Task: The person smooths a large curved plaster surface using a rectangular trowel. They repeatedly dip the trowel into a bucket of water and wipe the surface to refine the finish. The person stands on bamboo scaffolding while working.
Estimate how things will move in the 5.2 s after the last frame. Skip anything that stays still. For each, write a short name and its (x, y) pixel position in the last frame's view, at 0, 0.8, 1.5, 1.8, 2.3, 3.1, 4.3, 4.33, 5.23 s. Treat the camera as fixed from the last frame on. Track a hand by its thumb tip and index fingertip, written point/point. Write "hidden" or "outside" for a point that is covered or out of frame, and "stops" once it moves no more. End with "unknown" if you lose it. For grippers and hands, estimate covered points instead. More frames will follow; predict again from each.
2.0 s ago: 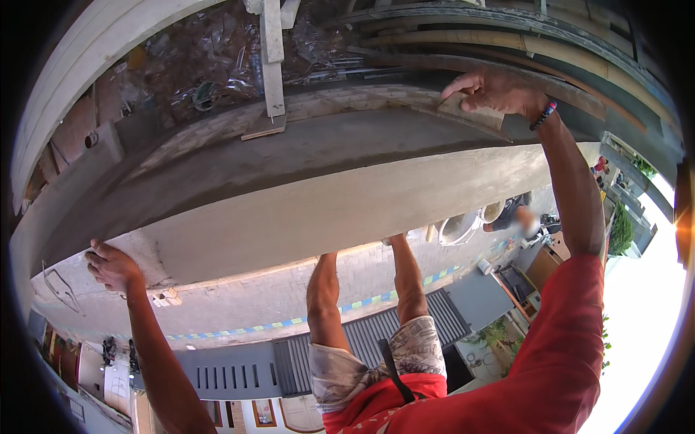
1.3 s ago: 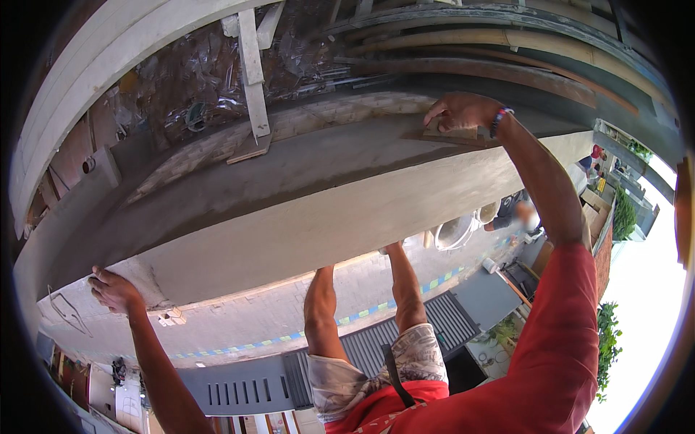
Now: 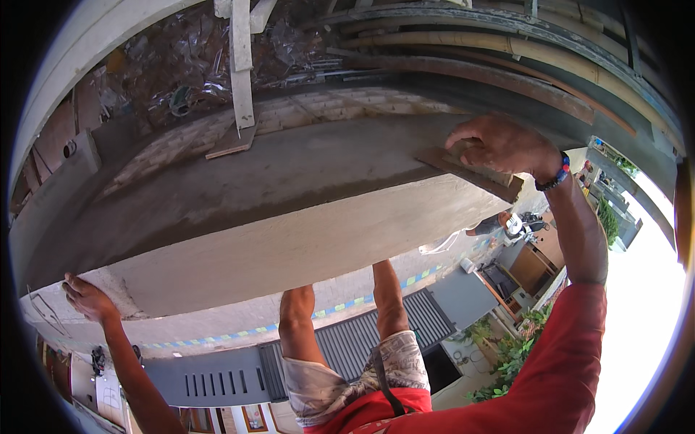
rectangular plastering trowel: (469, 173) (477, 140) (479, 151) (501, 135) (497, 135) (507, 202) (442, 201) (442, 197) (292, 293)
right hand: (470, 162)/(457, 152) (459, 131)/(447, 120) (468, 144)/(459, 136) (490, 125)/(479, 114) (483, 126)/(472, 113) (519, 213)/(527, 185) (447, 213)/(467, 189) (450, 209)/(469, 186) (299, 300)/(317, 268)

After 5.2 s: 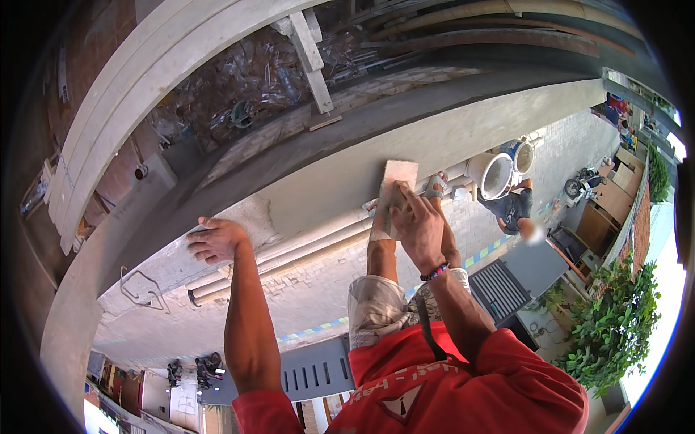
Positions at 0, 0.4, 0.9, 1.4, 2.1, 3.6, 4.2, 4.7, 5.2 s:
rectangular plastering trowel: (393, 201) (382, 169) (381, 165) (472, 130) (442, 164) (289, 257) (471, 193) (492, 117) (470, 154)
right hand: (399, 206)/(408, 179) (382, 180)/(395, 157) (376, 184)/(389, 160) (477, 131)/(488, 120) (441, 168)/(456, 152) (291, 265)/(306, 236) (480, 196)/(489, 178) (500, 111)/(500, 107) (476, 161)/(484, 145)

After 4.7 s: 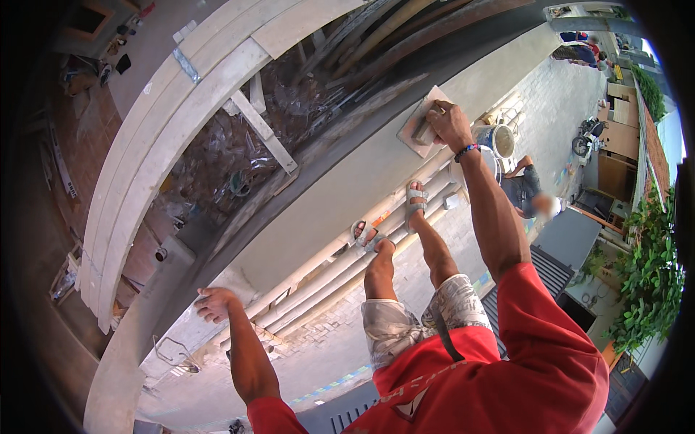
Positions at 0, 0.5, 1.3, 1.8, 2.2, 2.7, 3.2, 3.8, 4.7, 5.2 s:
rectangular plastering trowel: (426, 123) (411, 171) (400, 170) (446, 109) (449, 141) (454, 111) (365, 210) (334, 215) (439, 115) (310, 287)
right hand: (428, 114)/(432, 109) (418, 175)/(425, 155) (414, 156)/(418, 146) (450, 101)/(448, 103) (457, 139)/(459, 126) (461, 100)/(460, 107) (374, 218)/(378, 187) (334, 220)/(344, 204) (444, 107)/(446, 118) (321, 297)/(320, 267)

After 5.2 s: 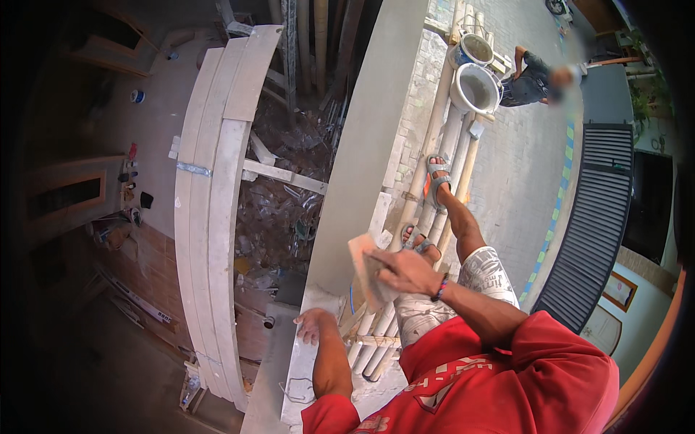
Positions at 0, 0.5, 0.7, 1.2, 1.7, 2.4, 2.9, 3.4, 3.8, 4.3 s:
rectangular plastering trowel: (372, 271) (405, 167) (394, 177) (376, 246) (406, 142) (346, 293) (488, 189) (493, 153) (505, 137) (529, 114)
right hand: (385, 275)/(373, 251) (410, 169)/(411, 151) (401, 178)/(401, 162) (375, 239)/(375, 223) (411, 143)/(410, 122) (354, 292)/(348, 271) (496, 192)/(491, 167) (495, 145)/(481, 141) (517, 127)/(500, 123) (536, 106)/(529, 108)

